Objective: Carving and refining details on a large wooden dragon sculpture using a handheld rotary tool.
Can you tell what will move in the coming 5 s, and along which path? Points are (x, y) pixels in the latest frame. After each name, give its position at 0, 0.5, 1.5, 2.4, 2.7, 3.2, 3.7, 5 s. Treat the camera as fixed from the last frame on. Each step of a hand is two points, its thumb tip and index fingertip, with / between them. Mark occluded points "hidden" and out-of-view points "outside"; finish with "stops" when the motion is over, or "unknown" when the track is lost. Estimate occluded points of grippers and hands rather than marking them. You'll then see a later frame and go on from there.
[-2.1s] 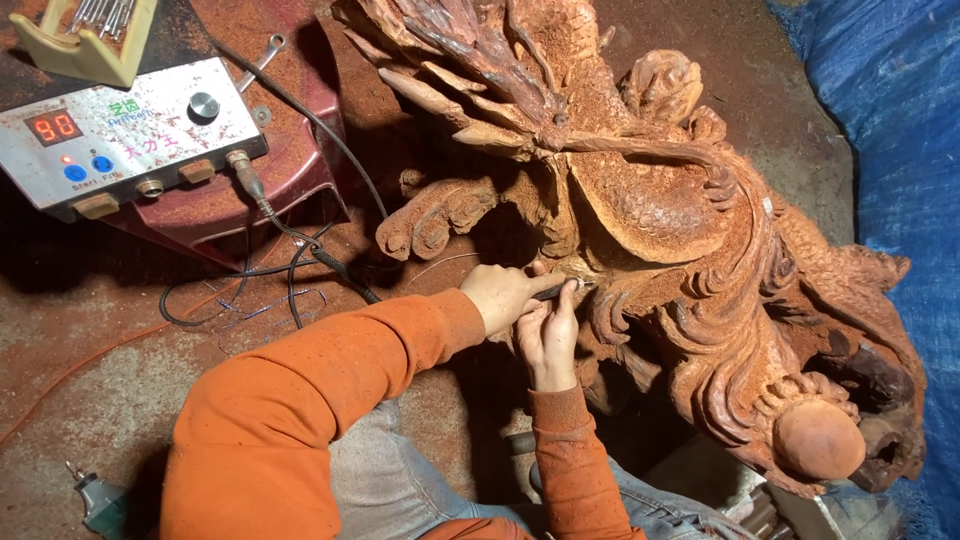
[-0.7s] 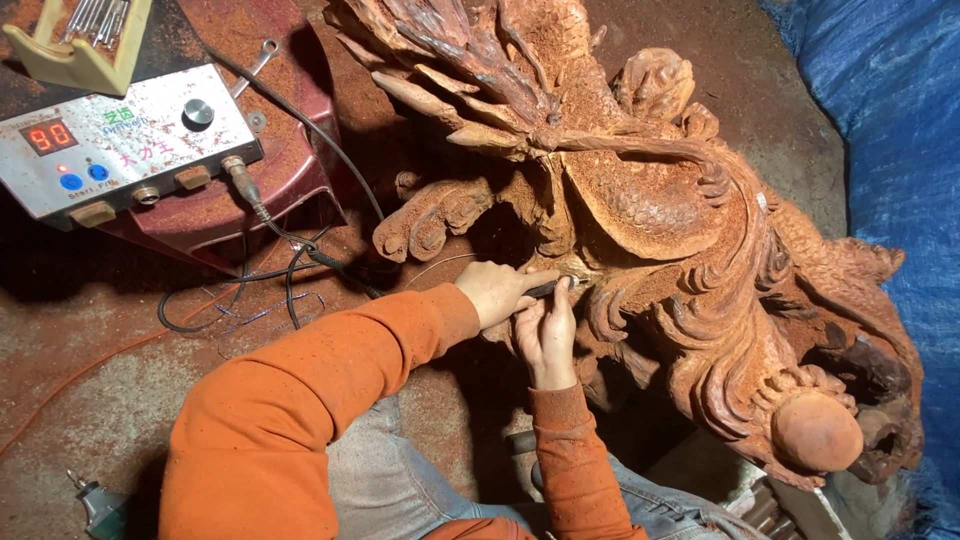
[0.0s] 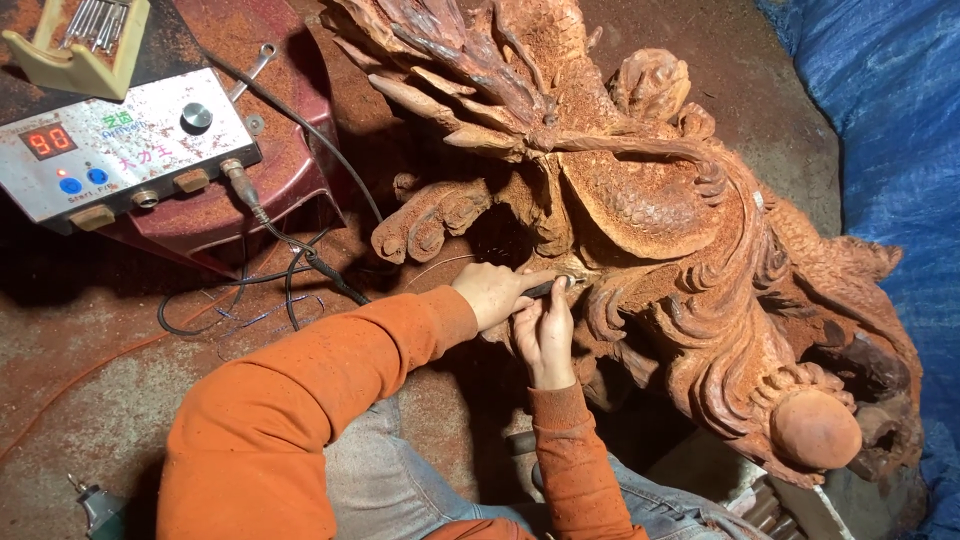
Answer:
black micromotor carving handpiece: (534, 291) (537, 292) (526, 289) (422, 346) (398, 341) (245, 164) outside outside
left hand: (528, 304)/(553, 274) (530, 305)/(552, 276) (523, 305)/(543, 273) (428, 381)/(442, 325) (407, 384)/(413, 318) (203, 155)/(170, 116) outside (209, 86)/(158, 83)
right hand: (567, 281)/(547, 271) (568, 285)/(546, 272) (557, 280)/(536, 274) (457, 348)/(443, 350) (435, 343)/(418, 353) (406, 350)/(385, 339) (421, 351)/(403, 341) (405, 375)/(390, 364)

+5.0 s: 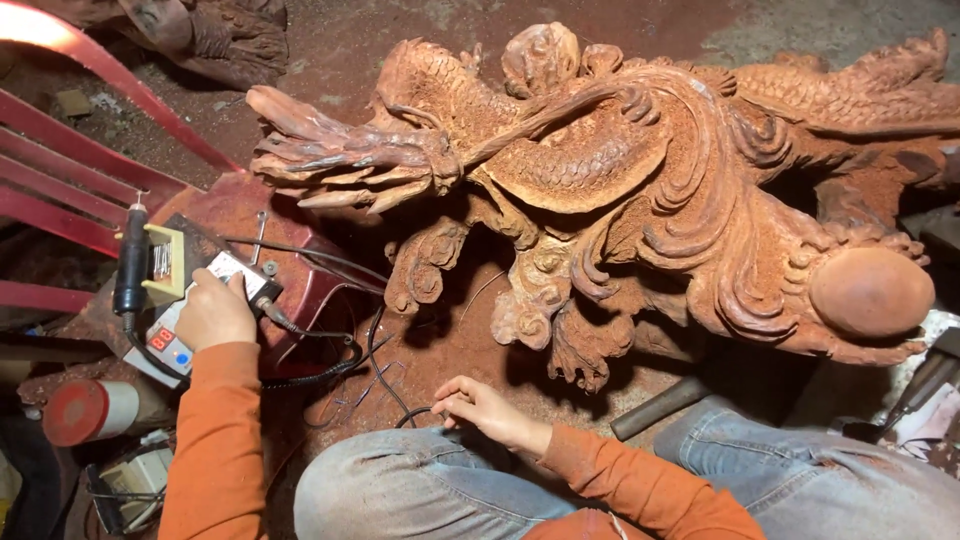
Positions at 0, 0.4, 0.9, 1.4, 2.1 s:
left hand: (236, 274)/(209, 290) (237, 276)/(216, 284) (422, 333)/(415, 295) (545, 502)/(577, 466) (556, 415)/(559, 400)
right hand: (446, 403)/(438, 398) (456, 433)/(453, 432) (641, 459)/(633, 440) (689, 458)/(682, 443) (710, 468)/(693, 445)

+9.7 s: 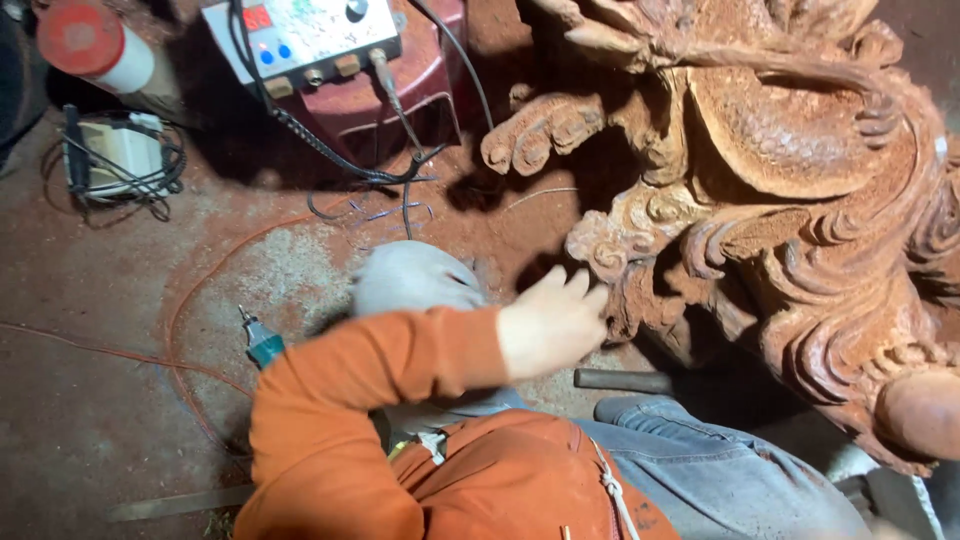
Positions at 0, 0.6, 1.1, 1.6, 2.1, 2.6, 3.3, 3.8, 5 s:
teal rotary grinder: (264, 347) (264, 347) (235, 359) (300, 300) (400, 210) (552, 292) (563, 284) (582, 255) (571, 249)
left hand: (595, 331)/(583, 322) (483, 404)/(491, 406) (251, 359)/(223, 377) unknown

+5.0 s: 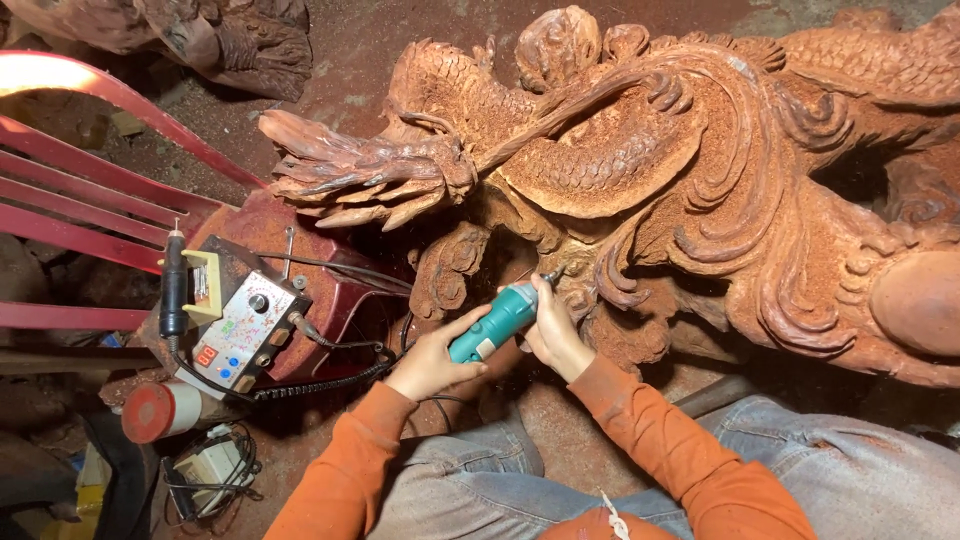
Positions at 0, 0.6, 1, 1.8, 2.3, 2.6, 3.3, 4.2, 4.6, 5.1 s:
teal rotary grinder: (497, 322) (499, 285) (502, 290) (509, 285) (506, 273) (507, 275) (497, 308) (496, 312) (493, 290) (503, 259)
left hand: (482, 366)/(487, 305) (467, 319)/(482, 266) (478, 330)/(485, 275) (481, 325)/(490, 271) (467, 299)/(494, 246) (474, 308)/(492, 253) (469, 352)/(482, 287) (467, 359)/(483, 292) (453, 322)/(484, 266) (452, 253)/(508, 231)
right hand: (537, 271)/(518, 282) (552, 259)/(540, 260) (551, 258)/(538, 254) (561, 254)/(547, 251) (567, 252)/(550, 247) (565, 250)/(550, 245) (547, 263)/(528, 266) (544, 268)/(529, 274) (547, 251)/(524, 255) (561, 240)/(536, 241)

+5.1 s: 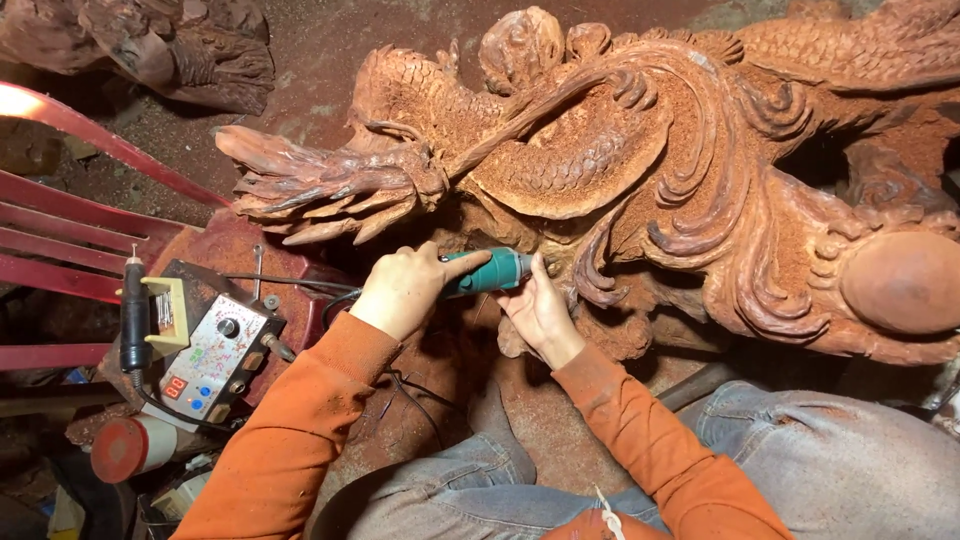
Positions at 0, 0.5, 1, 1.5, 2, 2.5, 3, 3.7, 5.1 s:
teal rotary grinder: (483, 273) (479, 279) (473, 289) (476, 294) (477, 301) (469, 308) (469, 307) (472, 310) (478, 291)
left hand: (429, 271)/(485, 246) (421, 286)/(474, 253) (420, 305)/(468, 264) (423, 318)/(469, 269) (427, 328)/(471, 275) (437, 349)/(454, 290) (436, 348)/(453, 289) (449, 356)/(456, 294) (449, 332)/(460, 275)
right hand: (541, 250)/(515, 251) (535, 253)/(513, 257) (531, 257)/(513, 264) (528, 261)/(511, 267) (529, 265)/(511, 270) (519, 269)/(500, 268) (517, 271)/(500, 268) (518, 270)/(507, 270) (531, 263)/(520, 255)

